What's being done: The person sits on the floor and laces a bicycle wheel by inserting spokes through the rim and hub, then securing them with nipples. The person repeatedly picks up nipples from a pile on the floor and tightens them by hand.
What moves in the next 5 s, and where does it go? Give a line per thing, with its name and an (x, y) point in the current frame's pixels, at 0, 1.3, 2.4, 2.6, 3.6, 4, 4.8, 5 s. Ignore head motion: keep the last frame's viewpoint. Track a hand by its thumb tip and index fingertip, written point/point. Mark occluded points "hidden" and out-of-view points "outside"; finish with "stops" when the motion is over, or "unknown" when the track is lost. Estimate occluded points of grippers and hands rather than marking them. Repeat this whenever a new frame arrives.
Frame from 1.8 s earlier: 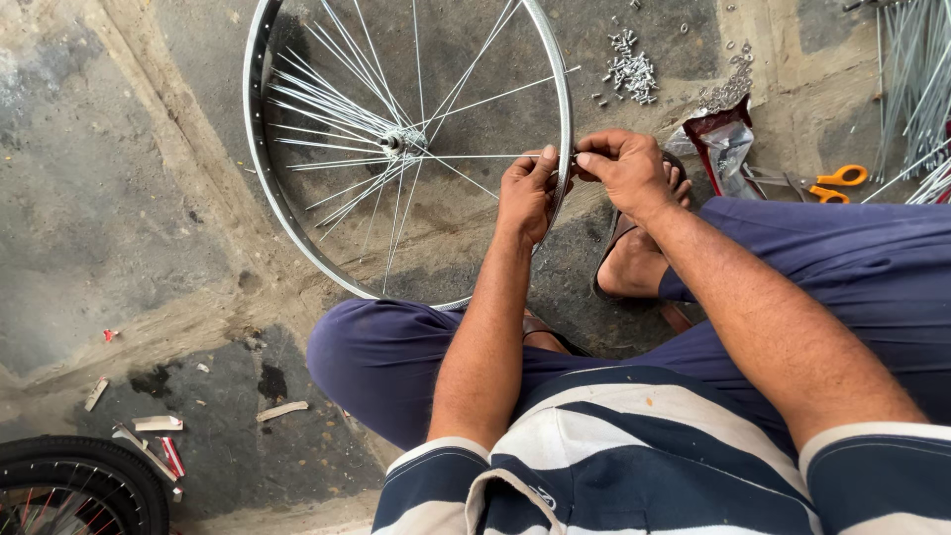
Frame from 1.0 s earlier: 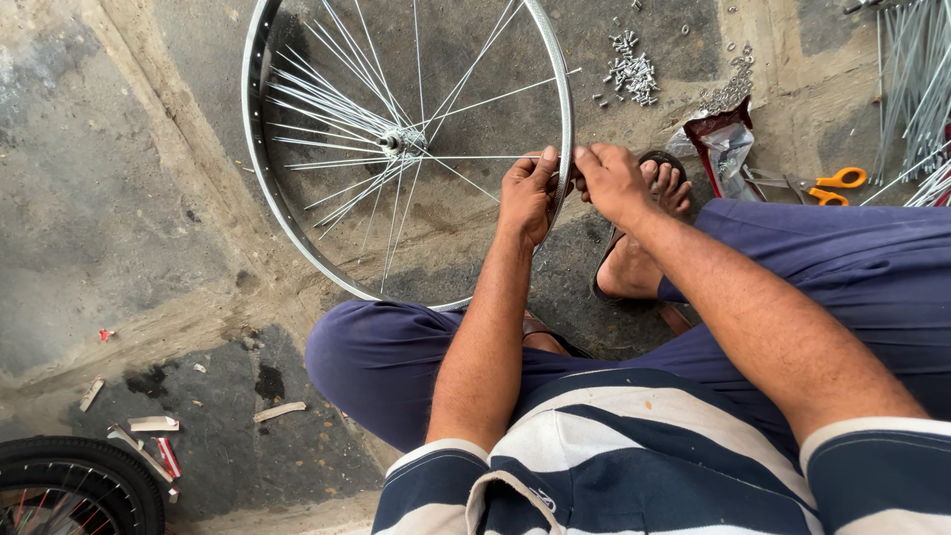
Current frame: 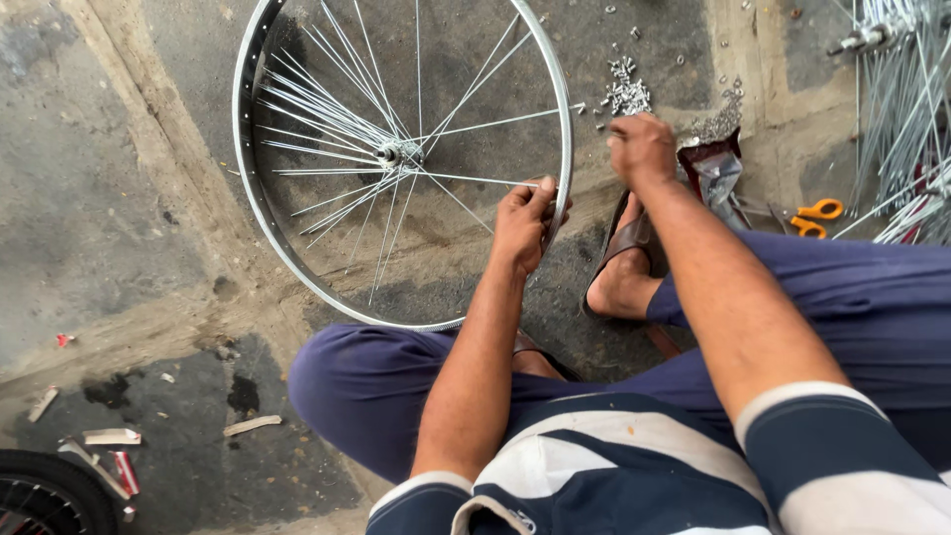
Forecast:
silver spoked bicycle wheel: (401, 156) (394, 164) (394, 164) (391, 159) (379, 159) (389, 157) (384, 144) (390, 148)
right hand: (613, 137)/(612, 129) (573, 182)/(579, 171) (575, 164)/(575, 196) (574, 163)/(572, 192) (567, 183)/(564, 171) (634, 130)/(643, 114) (706, 119)/(709, 113) (702, 120)/(710, 117)

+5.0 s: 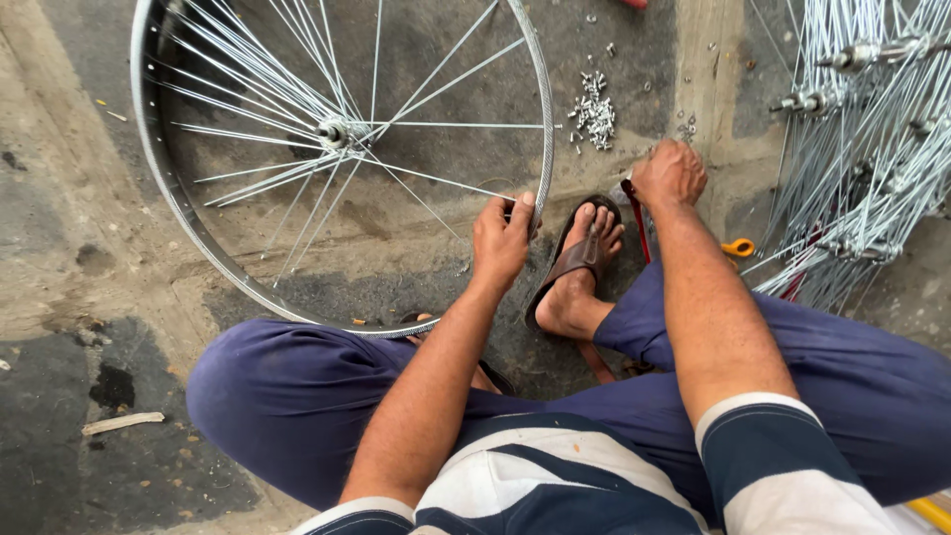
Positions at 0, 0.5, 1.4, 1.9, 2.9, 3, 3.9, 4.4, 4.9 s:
small silver spoke nipple: hidden hidden (615, 87) (592, 132) (554, 209) (550, 207) (538, 215) stops
left hand: (528, 195)/(526, 212) (532, 194)/(526, 212) (532, 182)/(532, 188) (536, 207)/(528, 205) (511, 188)/(508, 188) (511, 189)/(510, 188) (510, 192)/(512, 194) stops
right hand: (650, 161)/(656, 160) (640, 59)/(639, 49) (627, 77)/(628, 72) (550, 182)/(543, 171) (561, 203)/(560, 192) (559, 204)/(558, 193) (544, 218)/(557, 197) (548, 222)/(557, 204) (546, 210)/(543, 217)

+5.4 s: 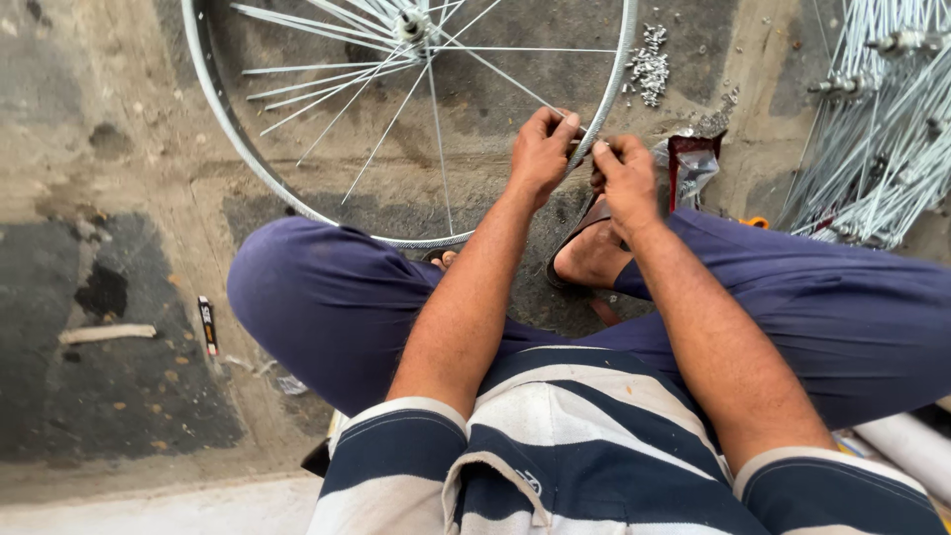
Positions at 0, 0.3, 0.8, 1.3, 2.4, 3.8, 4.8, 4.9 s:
silver spoked bicycle wheel: (415, 33) (415, 37) (416, 36) (414, 37) (414, 32) (391, 37) (412, 39) (411, 35)
left hand: (573, 114)/(575, 123) (568, 119)/(569, 126) (567, 121)/(568, 130) (566, 122)/(566, 130) (568, 120)/(569, 128) (343, 116)/(329, 89) (549, 156)/(549, 160) (554, 151)/(553, 157)
right hand: (598, 139)/(595, 144) (594, 141)/(598, 161) (614, 133)/(597, 164) (608, 134)/(591, 159) (608, 133)/(593, 160) (579, 139)/(577, 127) (657, 106)/(665, 86) (696, 114)/(703, 101)

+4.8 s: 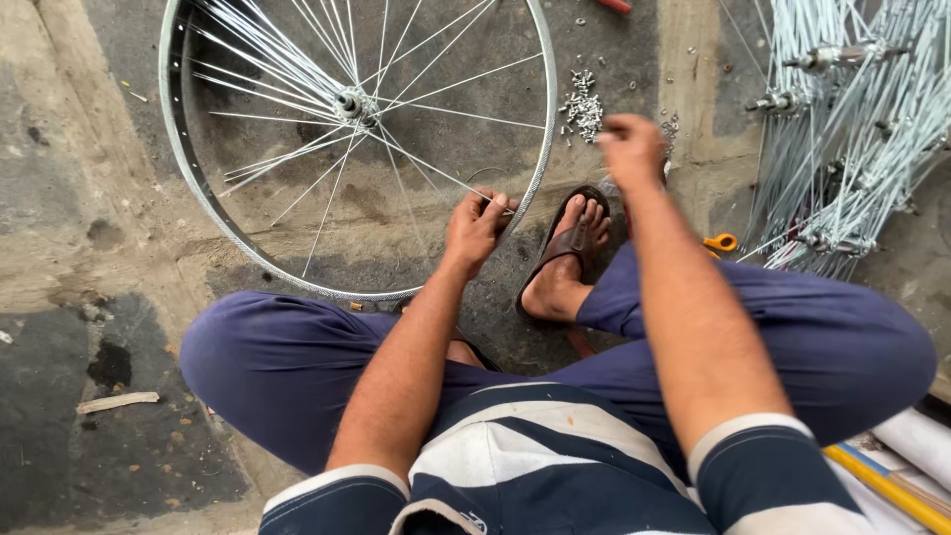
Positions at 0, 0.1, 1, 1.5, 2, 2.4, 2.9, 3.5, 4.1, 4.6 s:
small silver spoke nipple: hidden hidden hidden hidden hidden hidden (583, 177) (546, 201) stops
left hand: (502, 198)/(504, 200) (505, 193)/(506, 198) (510, 185)/(516, 191) (511, 178)/(517, 185) (506, 177)/(512, 184) (511, 169)/(516, 175) (529, 166)/(530, 172) (517, 180)/(520, 192) stops
right hand: (602, 136)/(607, 118) (642, 139)/(647, 126) (623, 119)/(625, 108) (628, 35)/(630, 28) (613, 33)/(615, 29) (586, 77)/(584, 71) (597, 166)/(595, 151) (552, 207)/(561, 190) (548, 204)/(559, 189) (549, 190)/(545, 203)

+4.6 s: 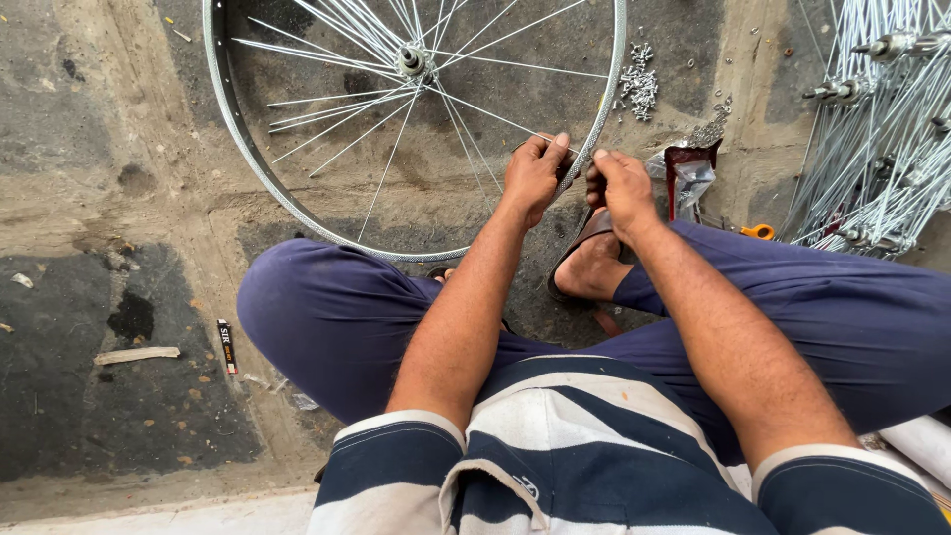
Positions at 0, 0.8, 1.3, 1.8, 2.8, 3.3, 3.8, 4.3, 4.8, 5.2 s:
silver spoked bicycle wheel: (415, 65) (423, 56) (426, 53) (423, 52) (430, 38) (427, 37) (433, 44) (434, 59) (425, 54) (437, 74)
left hand: (563, 135)/(567, 151) (582, 147)/(583, 151) (589, 144)/(589, 148) (586, 148)/(575, 160) (601, 139)/(596, 141) (601, 133)/(596, 135) (602, 133)/(590, 140) (599, 138)/(592, 140) (519, 148)/(485, 138) (568, 180)/(559, 169)
right hand: (601, 152)/(594, 166) (609, 146)/(591, 174) (618, 150)/(614, 148) (662, 116)/(669, 108) (759, 73)/(768, 63) outside outside (692, 59)/(687, 48) (628, 121)/(631, 105) (636, 98)/(645, 79)

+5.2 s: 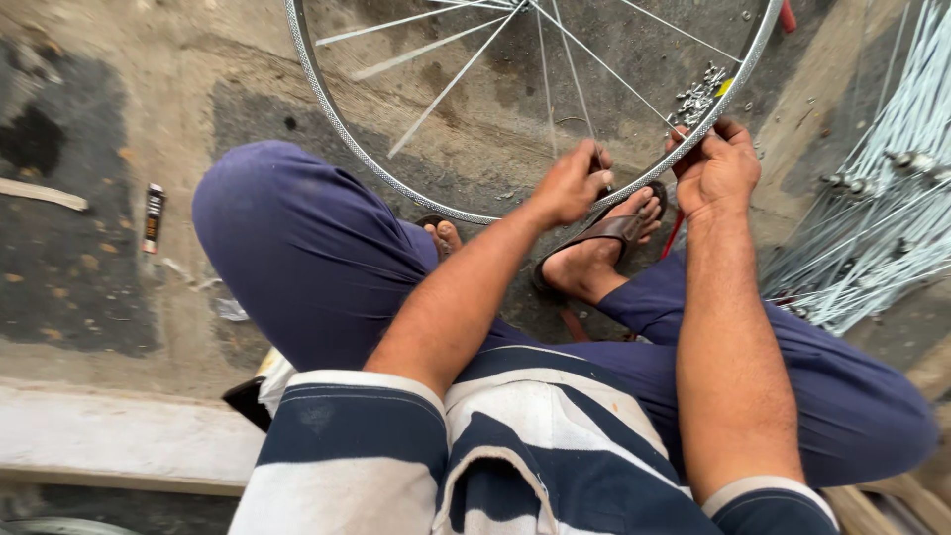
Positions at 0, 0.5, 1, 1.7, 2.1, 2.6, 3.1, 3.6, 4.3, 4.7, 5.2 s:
silver spoked bicycle wheel: (528, 3) (538, 3) (505, 7) outside outside outside outside outside outside outside outside
left hand: (605, 176)/(600, 162) (634, 163)/(627, 154) (626, 149)/(619, 150) (623, 146)/(615, 158) (624, 146)/(618, 157) (625, 147)/(620, 156) (619, 151)/(611, 151) (631, 166)/(634, 166) (642, 166)/(628, 167) (659, 176)/(650, 173) (655, 173)/(645, 171)
right hand: (701, 128)/(716, 114) (723, 108)/(738, 97) (666, 178)/(673, 167) (634, 187)/(654, 176) (641, 179)/(647, 173) (647, 169)/(647, 168) (650, 175)/(642, 171) (635, 187)/(643, 178) (765, 175)/(775, 169) (794, 148)/(804, 144) (789, 141)/(806, 131)

